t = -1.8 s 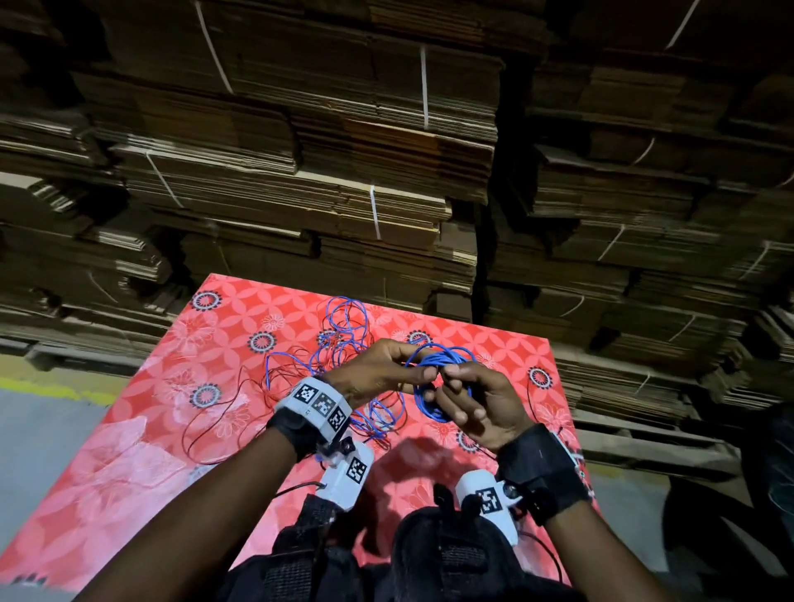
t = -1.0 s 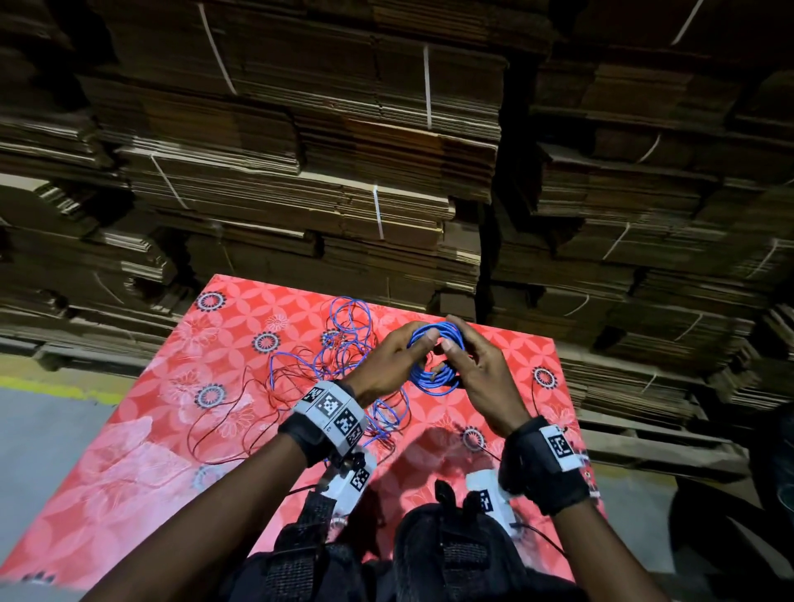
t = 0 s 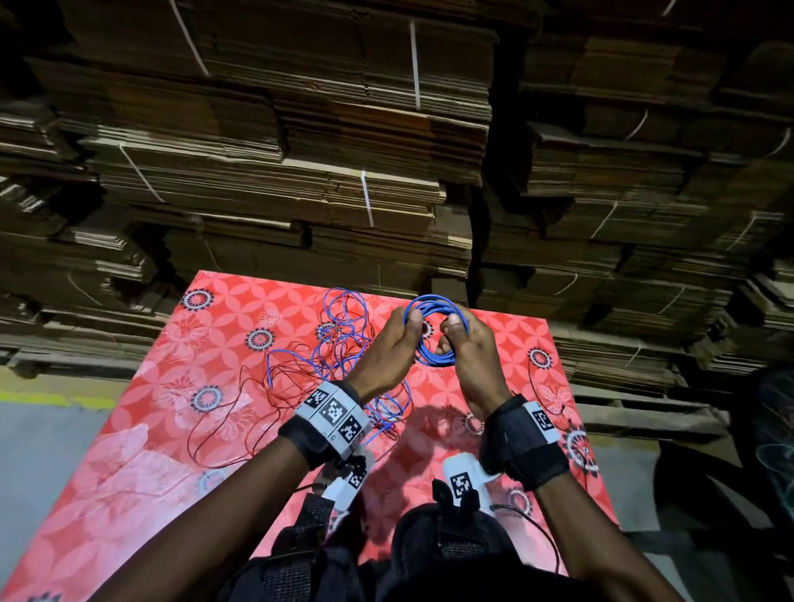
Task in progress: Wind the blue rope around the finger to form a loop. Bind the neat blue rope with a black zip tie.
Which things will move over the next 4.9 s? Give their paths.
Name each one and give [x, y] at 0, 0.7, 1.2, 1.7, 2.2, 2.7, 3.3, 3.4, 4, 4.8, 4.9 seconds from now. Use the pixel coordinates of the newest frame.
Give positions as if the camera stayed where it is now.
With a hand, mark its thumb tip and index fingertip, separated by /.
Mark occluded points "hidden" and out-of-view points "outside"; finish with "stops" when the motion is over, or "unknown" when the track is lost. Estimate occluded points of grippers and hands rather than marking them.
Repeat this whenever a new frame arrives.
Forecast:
coiled blue rope: [435, 329] [436, 356] [434, 353] [486, 364] [509, 423] [497, 460] [474, 469] [473, 467] [480, 430] [468, 407] [466, 405]
black zip tie: hidden hidden hidden hidden [514, 447] [514, 447] [514, 447] [525, 454] [525, 414] [502, 387] [500, 387]
left hand: [417, 310]/[430, 319] [428, 322]/[436, 296] [421, 328]/[437, 322] [465, 342]/[473, 333] [501, 397]/[499, 386] [486, 431]/[496, 427] [465, 439]/[462, 432] [461, 439]/[465, 434] [469, 403]/[481, 397] [458, 376]/[472, 368] [458, 377]/[471, 369]
right hand: [450, 315]/[433, 304] [448, 338]/[431, 324] [436, 343]/[429, 326] [504, 352]/[493, 343] [547, 428]/[535, 424] [601, 501]/[592, 494] [555, 442]/[558, 451] [559, 445]/[556, 449] [556, 393]/[554, 393] [538, 362]/[539, 364] [533, 360]/[536, 363]

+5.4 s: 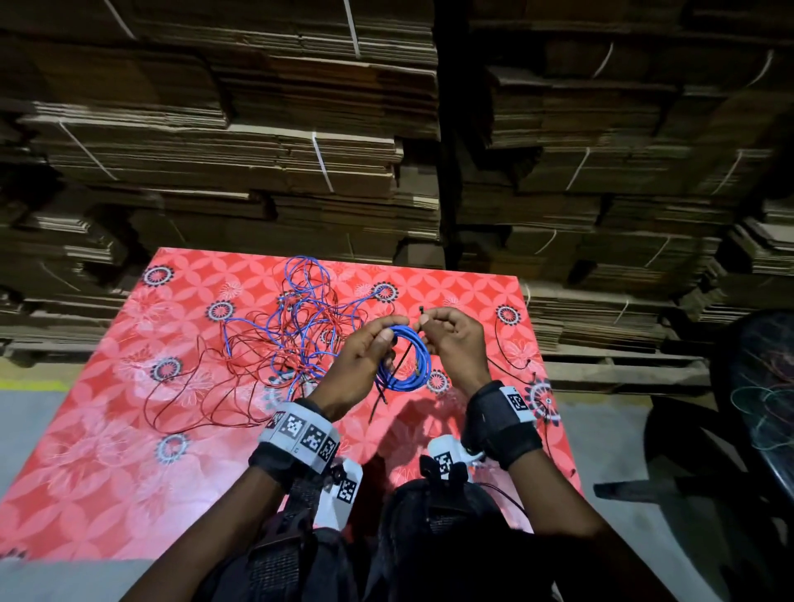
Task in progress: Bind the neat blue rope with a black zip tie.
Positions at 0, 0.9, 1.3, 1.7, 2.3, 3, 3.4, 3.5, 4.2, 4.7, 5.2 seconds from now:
coiled blue rope: [404, 357] [410, 359] [413, 361] [408, 363] [406, 369] [409, 375] [403, 360] [398, 354] [401, 344] stops
black zip tie: [399, 362] [396, 378] [390, 390] [394, 373] [397, 357] [406, 346] [393, 350] [388, 344] [390, 341] [402, 320] [418, 323]
left hand: [391, 329]/[405, 321] [395, 335]/[405, 321] [403, 339]/[412, 314] [399, 339]/[417, 325] [392, 340]/[411, 334] [398, 343]/[412, 339] [387, 330]/[406, 329] [380, 327]/[400, 331] [381, 317]/[400, 324] [385, 318]/[402, 313] [379, 322]/[396, 312]
right hand: [424, 319]/[424, 320] [414, 330]/[417, 318] [415, 329]/[420, 316] [413, 333]/[418, 313] [408, 342]/[409, 328] [424, 330]/[421, 323] [423, 336]/[419, 330] [417, 349]/[410, 343] [406, 353]/[393, 340] [415, 329]/[410, 323] [431, 304]/[426, 299]

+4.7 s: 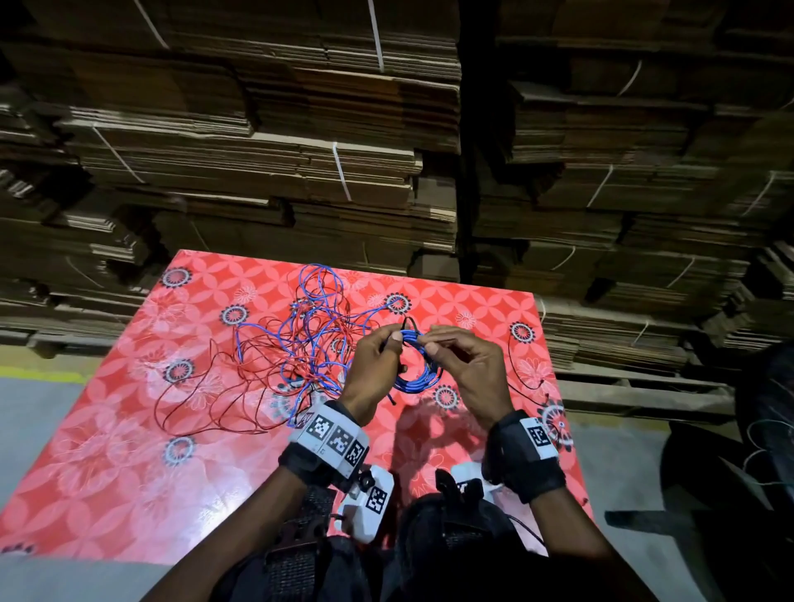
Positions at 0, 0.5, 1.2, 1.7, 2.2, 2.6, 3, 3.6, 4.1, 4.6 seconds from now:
coiled blue rope: [414, 361] [413, 363] [416, 365] [426, 369] [433, 369] [431, 382] [431, 393] [431, 392] [428, 395] [425, 396]
black zip tie: [413, 335] [430, 339] [418, 344] [451, 333] [470, 333] [474, 330] [467, 340] [465, 339] [463, 342] [456, 342]
left hand: [397, 333]/[414, 329] [391, 336]/[408, 327] [403, 321]/[419, 330] [420, 328]/[428, 333] [425, 334]/[434, 338] [393, 307]/[428, 340] [440, 344]/[443, 348] [433, 328]/[439, 375] [436, 360]/[432, 375] [421, 394]/[441, 383]
right hand: [426, 346]/[422, 340] [444, 322]/[439, 317] [430, 338]/[429, 333] [462, 319]/[452, 324] [482, 326]/[471, 328] [480, 327]/[470, 330] [472, 336]/[462, 340] [472, 336]/[463, 339] [468, 335]/[459, 340] [460, 334]/[452, 344]

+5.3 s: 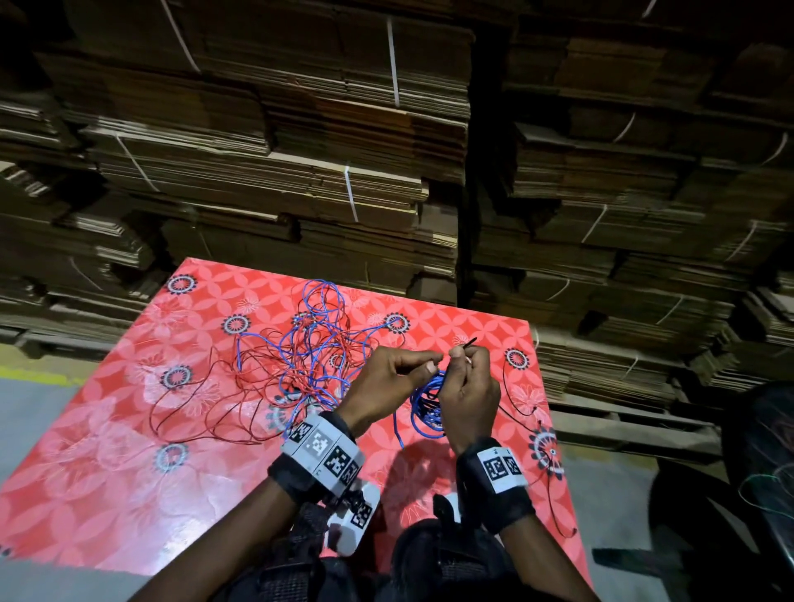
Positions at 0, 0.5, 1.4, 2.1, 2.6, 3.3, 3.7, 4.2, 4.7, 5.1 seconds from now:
coiled blue rope: [428, 403] [427, 398] [433, 381] [433, 360] [431, 356] stops
black zip tie: [449, 360] [451, 362] [452, 349] [427, 354] stops
left hand: [430, 366]/[436, 354] [435, 380]/[442, 356] [421, 363]/[426, 350] [420, 336]/[424, 317] [419, 333]/[425, 315] [424, 333]/[429, 317] [424, 332]/[430, 320] [429, 333]/[439, 327] [428, 334]/[434, 325] [424, 332]/[432, 325]
right hand: [458, 351]/[457, 357] [463, 347]/[459, 356] [458, 329]/[450, 318] [439, 349]/[435, 362] [440, 344]/[434, 355] [442, 334]/[434, 341] [442, 341]/[433, 344] stops

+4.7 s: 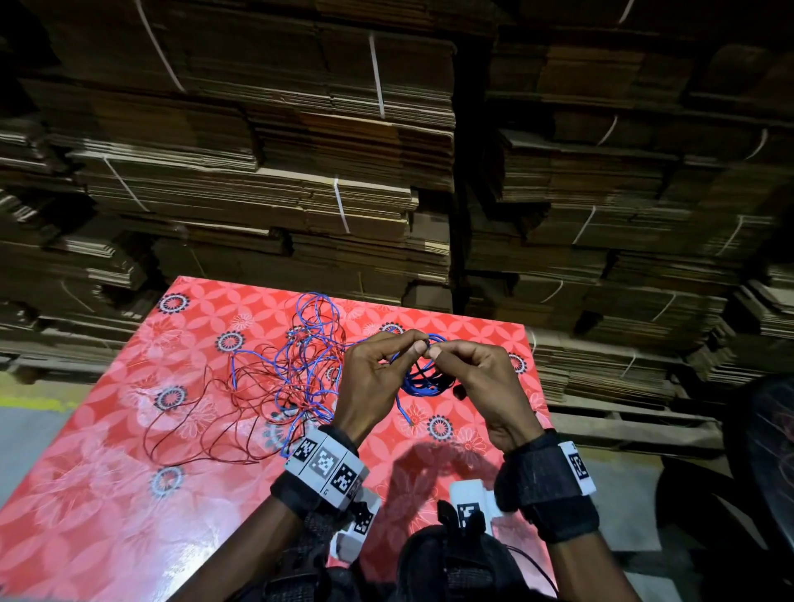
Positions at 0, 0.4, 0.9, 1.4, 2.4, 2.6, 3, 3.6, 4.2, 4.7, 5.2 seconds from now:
left hand: [421, 345]/[428, 336] [417, 344]/[425, 336] [417, 342]/[424, 333] [419, 343]/[426, 333] [416, 338]/[426, 325] [415, 337]/[423, 326] [411, 335]/[421, 324] [409, 336]/[418, 323] [415, 338]/[425, 329] [422, 346]/[428, 336] [424, 350]/[428, 338]

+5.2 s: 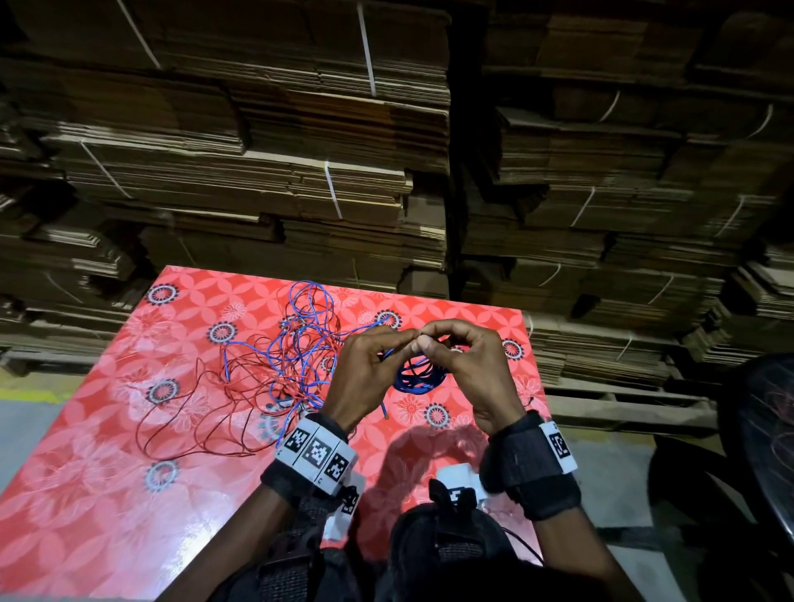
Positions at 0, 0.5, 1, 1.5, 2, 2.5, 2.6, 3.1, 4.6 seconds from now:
coiled blue rope: [418, 365] [424, 390] [426, 398] [405, 442] [412, 421] [405, 404] [404, 404] [407, 408] [416, 385]
black zip tie: [416, 351] [441, 339] [447, 331] [402, 379] [411, 345] [421, 335] [422, 333] [432, 336] [373, 335]
left hand: [419, 342]/[424, 329] [426, 364]/[433, 358] [426, 367]/[435, 358] [399, 416]/[406, 412] [401, 390]/[410, 393] [406, 382]/[408, 371] [406, 385]/[408, 369] [407, 385]/[413, 382] [401, 375]/[407, 385]
right hand: [421, 341]/[422, 335] [451, 313]/[453, 309] [466, 292]/[468, 287] [525, 247]/[527, 242] [402, 366]/[403, 372] [409, 352]/[408, 361] [410, 353]/[409, 363] [416, 360]/[420, 372] [431, 384]/[445, 363]

